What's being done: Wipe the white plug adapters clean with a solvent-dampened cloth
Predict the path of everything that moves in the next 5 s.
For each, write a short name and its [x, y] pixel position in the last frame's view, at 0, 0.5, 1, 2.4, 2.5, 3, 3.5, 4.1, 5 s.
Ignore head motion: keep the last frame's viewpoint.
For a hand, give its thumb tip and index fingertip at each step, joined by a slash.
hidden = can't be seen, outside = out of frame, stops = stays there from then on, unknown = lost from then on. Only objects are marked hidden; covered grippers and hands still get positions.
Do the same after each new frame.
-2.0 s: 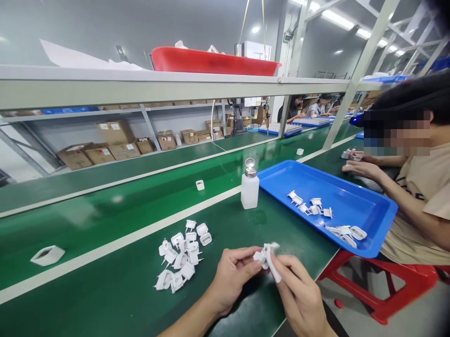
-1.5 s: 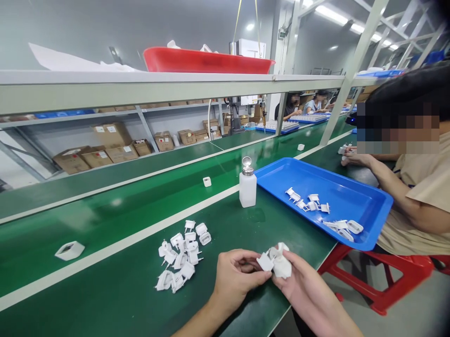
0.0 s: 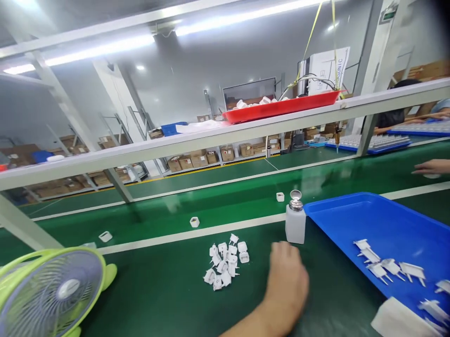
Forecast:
white wiping cloth: hidden [345, 309] [307, 300] [308, 296] [309, 301] [326, 294] [322, 293] [312, 303] [318, 318]
white plug adapter: [244, 257] [285, 287] [297, 297] [296, 292] [293, 286] [294, 285] [299, 296] [301, 299] [301, 306]
left hand: [300, 272]/[303, 261] [277, 294]/[283, 279] [292, 304]/[303, 304] [300, 307]/[295, 290] [298, 300]/[294, 286] [289, 281]/[294, 293] [302, 301]/[297, 299] [302, 302]/[298, 302] [305, 322]/[301, 308]

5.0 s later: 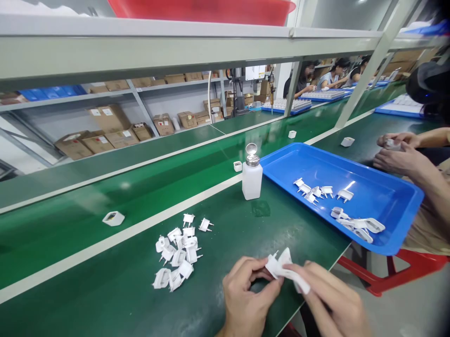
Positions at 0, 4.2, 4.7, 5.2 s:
white wiping cloth: [290, 270] hidden hidden [311, 220]
white plug adapter: [205, 225] hidden hidden [245, 219]

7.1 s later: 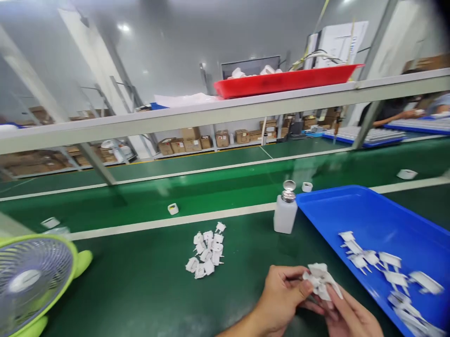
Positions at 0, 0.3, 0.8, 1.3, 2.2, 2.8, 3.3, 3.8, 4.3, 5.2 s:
white wiping cloth: [323, 279] [331, 277] [344, 278] [324, 275] [330, 277] [331, 276] outside outside [352, 328] [367, 285]
white solvent bottle with metal cap: [285, 213] [285, 213] [285, 213] [285, 213] [285, 213] [285, 213] [285, 213] [285, 213] [285, 213] [285, 203]
white plug adapter: [311, 281] [315, 281] [313, 281] [307, 272] [307, 273] [313, 278] [362, 274] [390, 271] stops
white plug adapter: [220, 227] [220, 227] [220, 227] [220, 227] [220, 227] [220, 227] [220, 227] [220, 227] [253, 250] [290, 307]
left hand: [318, 282]/[326, 280] [319, 273]/[328, 279] [315, 288]/[316, 269] [307, 279]/[310, 261] [308, 281]/[307, 259] [321, 274]/[325, 276] [400, 293]/[373, 278] [246, 243]/[251, 230] [254, 251]/[251, 249] [293, 213]/[283, 200]
right hand: [328, 289]/[317, 285] [337, 296]/[324, 274] [351, 296]/[337, 274] [331, 292]/[318, 266] [333, 291]/[322, 262] [336, 284]/[318, 278] outside unknown

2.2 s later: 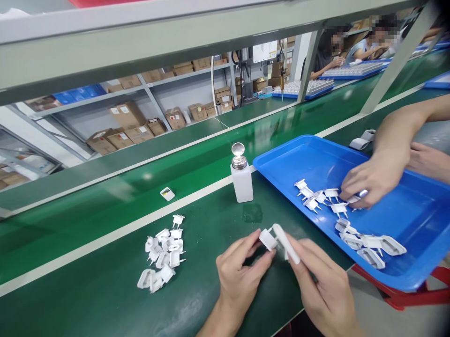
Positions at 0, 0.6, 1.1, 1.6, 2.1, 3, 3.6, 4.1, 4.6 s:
white wiping cloth: [285, 243] [287, 241] [396, 260] [352, 274] [311, 286] [320, 245] [296, 200] [293, 200] [290, 200]
white solvent bottle with metal cap: [242, 180] [242, 180] [242, 180] [242, 180] [242, 180] [237, 174] [244, 174] [242, 164] [241, 164]
white plug adapter: [268, 240] [273, 243] [312, 219] [332, 207] stops
white plug adapter: [178, 220] [178, 220] [178, 220] [178, 220] [214, 236] [248, 298] stops
left hand: [268, 253]/[262, 231] [276, 245]/[281, 243] [346, 233]/[323, 224] [197, 238]/[203, 219] [211, 241]/[208, 240] [245, 183]/[233, 171] [238, 185]/[260, 159] [237, 175]/[268, 151] [238, 174]/[267, 149]
right hand: [290, 256]/[276, 231] [292, 250]/[275, 247] [421, 278]/[396, 261] unknown

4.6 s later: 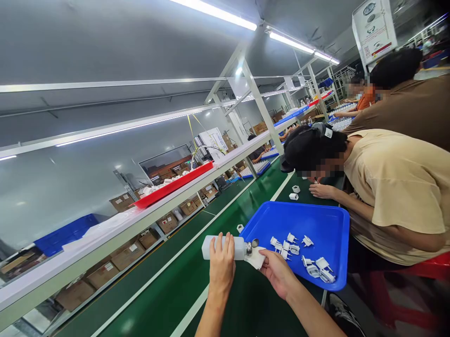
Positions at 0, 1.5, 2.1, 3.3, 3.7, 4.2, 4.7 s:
white wiping cloth: [256, 258] [281, 299] [272, 322] outside [273, 335] outside outside
white solvent bottle with metal cap: [226, 248] [231, 261] stops
left hand: [224, 255]/[233, 236] [237, 264]/[220, 253] outside/[259, 329] outside outside outside outside
right hand: [257, 244]/[254, 245] [281, 293]/[279, 292] [276, 334]/[267, 312] outside outside/[269, 336] outside outside

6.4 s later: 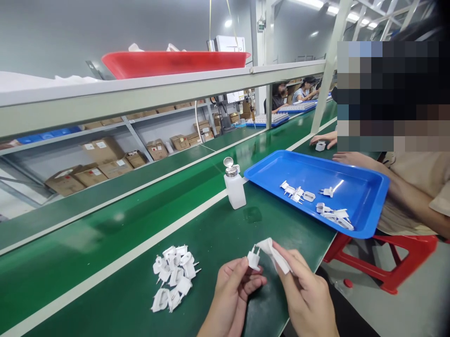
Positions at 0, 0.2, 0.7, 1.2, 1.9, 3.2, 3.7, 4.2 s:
white wiping cloth: [274, 255] [263, 264] [268, 256] [268, 258] [267, 270] [367, 231] hidden hidden
white plug adapter: [253, 259] [254, 261] [255, 256] [256, 256] [260, 273] [296, 181] hidden hidden
left hand: [249, 256]/[255, 262] [252, 258]/[258, 267] [250, 255]/[255, 260] [251, 254]/[258, 258] [262, 285]/[267, 270] [300, 186]/[299, 178] [268, 236]/[271, 219] [186, 254]/[196, 260]
right hand: [278, 265]/[268, 242] [272, 276]/[259, 248] [270, 256]/[261, 241] [272, 259]/[261, 243] [280, 288]/[260, 258] [379, 211]/[344, 215] unknown

